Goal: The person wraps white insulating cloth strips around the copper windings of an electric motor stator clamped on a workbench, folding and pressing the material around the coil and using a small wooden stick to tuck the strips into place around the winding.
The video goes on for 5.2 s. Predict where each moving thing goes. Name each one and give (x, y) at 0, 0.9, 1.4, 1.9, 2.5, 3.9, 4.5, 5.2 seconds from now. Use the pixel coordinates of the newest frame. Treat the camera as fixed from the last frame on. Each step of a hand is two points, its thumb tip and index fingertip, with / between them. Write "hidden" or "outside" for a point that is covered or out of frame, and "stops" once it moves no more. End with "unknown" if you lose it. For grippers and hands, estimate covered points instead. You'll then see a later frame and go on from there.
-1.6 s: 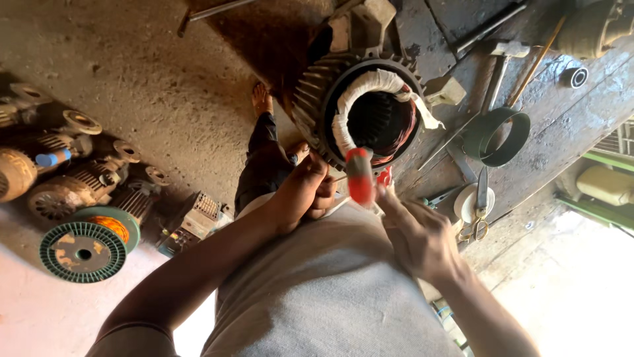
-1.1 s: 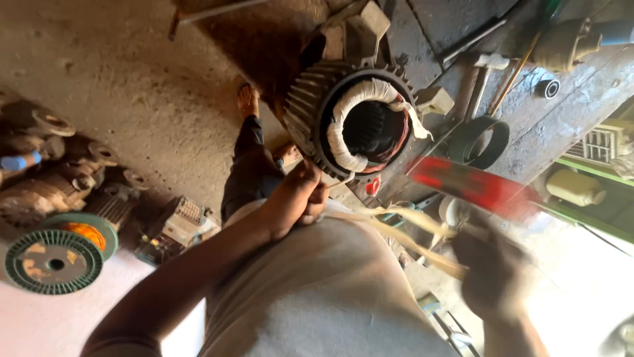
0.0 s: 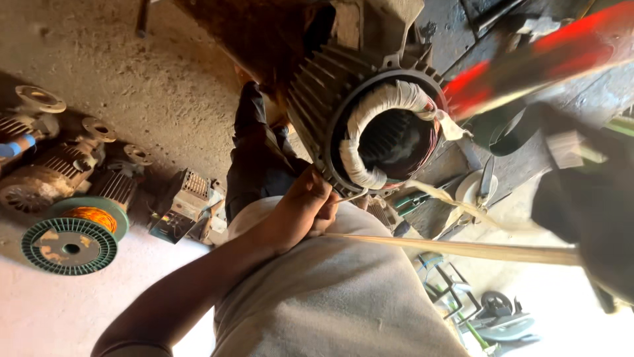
red-faced mallet with metal handle: (545, 67) (412, 163) (452, 42) (449, 44) (432, 83) stops
white cloth strip: (456, 248) (411, 237) (373, 179) (354, 175) (322, 200) (378, 280) (400, 265) (410, 257)
finned electric motor stator: (381, 129) (381, 129) (381, 129) (379, 119) (410, 139) (380, 113) stops
left hand: (325, 171)/(335, 193) (322, 175)/(332, 190) (306, 150)/(314, 178) (304, 114)/(301, 144) (318, 85)/(298, 135) unknown
right hand: (492, 218)/(480, 206) (459, 216)/(464, 196) (462, 89)/(467, 80) (462, 100)/(447, 94) (382, 103)/(423, 84) (446, 289)/(444, 285) (377, 317)/(397, 304) (396, 293)/(396, 287)

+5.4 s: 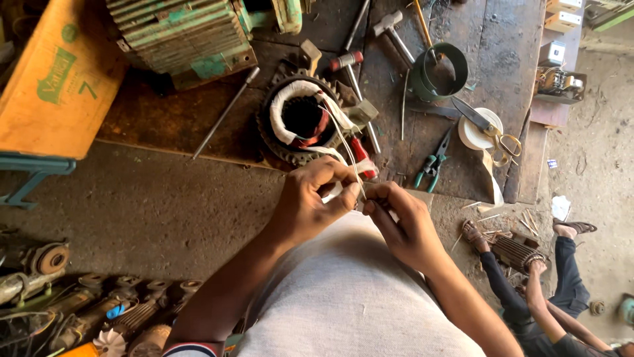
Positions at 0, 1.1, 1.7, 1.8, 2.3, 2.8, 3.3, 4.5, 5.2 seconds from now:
white cloth strip: (335, 157) (332, 156) (339, 171) (353, 174) (351, 162) (305, 162) (302, 180) (301, 178) (300, 184)
thin curved lacing needle: (358, 180) (344, 164) (321, 165) (317, 165) (396, 184) (358, 197) (321, 211) stops
left hand: (356, 189)/(352, 187) (335, 172)/(339, 172) (327, 161)/(333, 166) (319, 153)/(326, 159) (312, 166)/(311, 159) (278, 162)/(271, 150) (289, 179)/(295, 171) (291, 165)/(284, 155) (293, 168)/(286, 154)
right hand: (371, 208)/(370, 200) (352, 191)/(354, 186) (336, 204)/(342, 195) (331, 220)/(335, 209) (386, 190)/(380, 176) (316, 185)/(320, 182) (304, 182)/(302, 162) (302, 171)/(304, 159) (302, 181)/(300, 166)

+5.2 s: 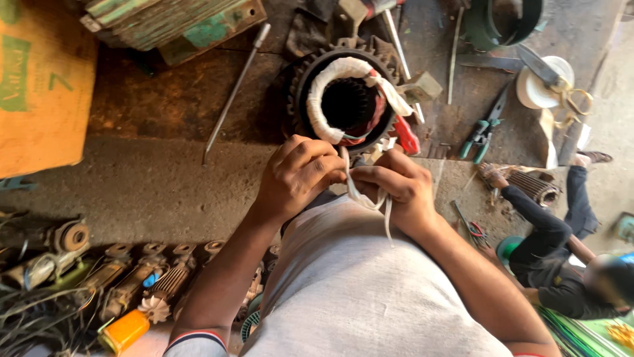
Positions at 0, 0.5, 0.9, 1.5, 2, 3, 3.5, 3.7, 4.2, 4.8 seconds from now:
white cloth strip: (359, 195) (363, 193) (359, 186) (370, 164) (351, 189) (363, 132) (379, 155) (403, 153) (344, 140) (336, 130)
thin curved lacing needle: (387, 222) (388, 219) (389, 215) (401, 180) (380, 210) (396, 156) (429, 134) (445, 123) (357, 112) (340, 91)
left hand: (349, 177)/(342, 163) (349, 184)/(352, 170) (348, 174)/(351, 159) (354, 147)/(361, 142) (335, 163)/(333, 156) (332, 139)/(331, 127) (351, 142)/(343, 142) (342, 133)/(346, 133) (345, 134)/(348, 126) (345, 143)/(331, 144)
right hand: (357, 185)/(355, 171) (354, 182)/(359, 165) (357, 171)/(355, 158) (363, 160)/(361, 147) (351, 178)/(350, 168) (366, 136)/(372, 132) (424, 135)/(430, 103) (452, 129)/(450, 113) (382, 117)/(375, 104) (360, 99)/(349, 78)

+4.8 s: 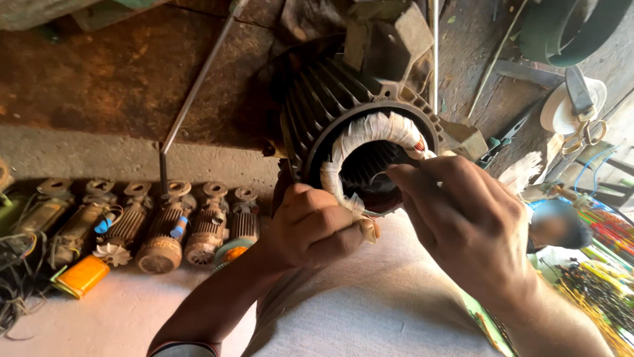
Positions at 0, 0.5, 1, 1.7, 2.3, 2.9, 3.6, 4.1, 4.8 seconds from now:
white cloth strip: (365, 223) (365, 221) (369, 223) (367, 226) (377, 232) (381, 237) (416, 245) (475, 228) (379, 201)
thin curved lacing needle: (379, 176) (365, 183) hidden hidden hidden (332, 275) hidden hidden hidden
left hand: (370, 227)/(354, 232) (371, 230)/(361, 234) (371, 229)/(361, 232) (371, 222)/(360, 225) (389, 223)/(364, 217) (382, 229)/(367, 226) (400, 232)/(385, 227) (405, 240)/(402, 209) (377, 235)/(379, 233)
right hand: (403, 190)/(398, 170) (398, 205)/(382, 178) (388, 203)/(379, 183) (372, 196)/(373, 184) (375, 239)/(385, 234) (350, 275)/(353, 278) (396, 299)/(390, 288) (469, 278)/(483, 250) (378, 215)/(394, 195)

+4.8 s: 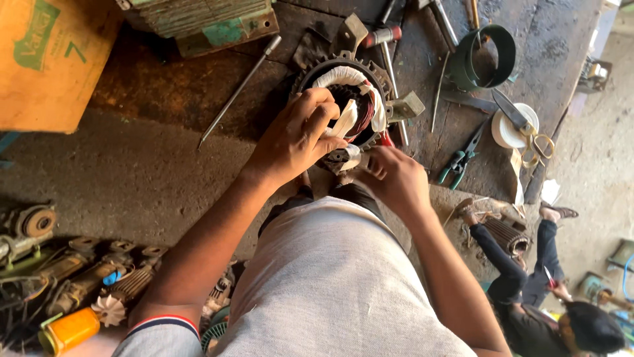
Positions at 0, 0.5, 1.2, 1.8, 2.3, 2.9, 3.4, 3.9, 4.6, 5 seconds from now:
red-faced mallet with metal handle: (390, 74) (390, 74) (390, 74) (390, 74) (389, 49) (363, 140) (451, 48) (386, 118) (398, 101) (410, 59)
white cloth strip: (347, 134) (367, 171) (368, 181) (340, 156) (340, 156) (337, 157) (338, 157) (344, 166) (340, 166) (336, 159)
left hand: (343, 145)/(335, 112) (345, 141)/(339, 110) (360, 139)/(345, 127) (313, 158)/(330, 168) (304, 145)/(324, 163) (311, 144)/(322, 168) (308, 144)/(325, 163) (317, 156)/(329, 173) (307, 153)/(330, 174) (307, 145)/(325, 168)
right hand: (355, 171)/(367, 157) (393, 202)/(401, 215) (341, 260)/(349, 250) (428, 168)/(413, 167) (382, 63)/(386, 37) (401, 148)/(373, 141) (453, 109)/(440, 87) (425, 134)/(403, 117) (431, 134)/(409, 112) (428, 78)/(421, 59)

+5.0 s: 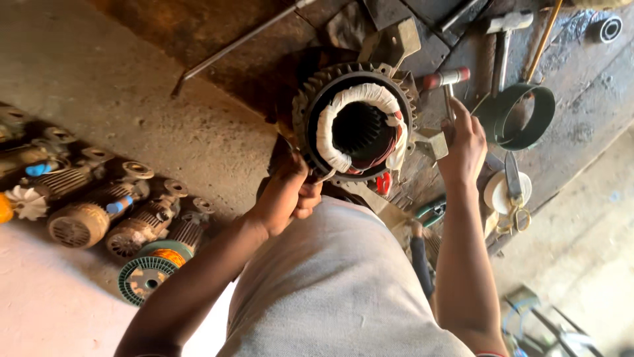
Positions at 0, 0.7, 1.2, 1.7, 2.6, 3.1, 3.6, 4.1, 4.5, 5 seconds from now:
red-faced mallet with metal handle: (448, 91) (444, 123) stops
white cloth strip: (326, 177) (384, 217) (383, 178) (374, 247) (369, 236) (387, 209) (386, 208) (378, 163) (406, 221) (436, 223)
left hand: (300, 149)/(310, 179) (384, 210)/(376, 192) (369, 160)/(360, 151) (373, 228)/(365, 221) (342, 186)/(339, 178) (348, 167)/(347, 161) (354, 177)/(355, 168) (349, 173)/(358, 140) (359, 153)/(362, 154) (358, 151)/(364, 153)
right hand: (455, 121)/(459, 98) (410, 193)/(384, 196) (416, 130)/(391, 146) (390, 298)/(376, 285) (355, 205)/(357, 193) (368, 183)/(381, 181) (369, 192)/(380, 182) (370, 163)/(377, 152) (424, 256)/(421, 240) (504, 286)/(502, 282)

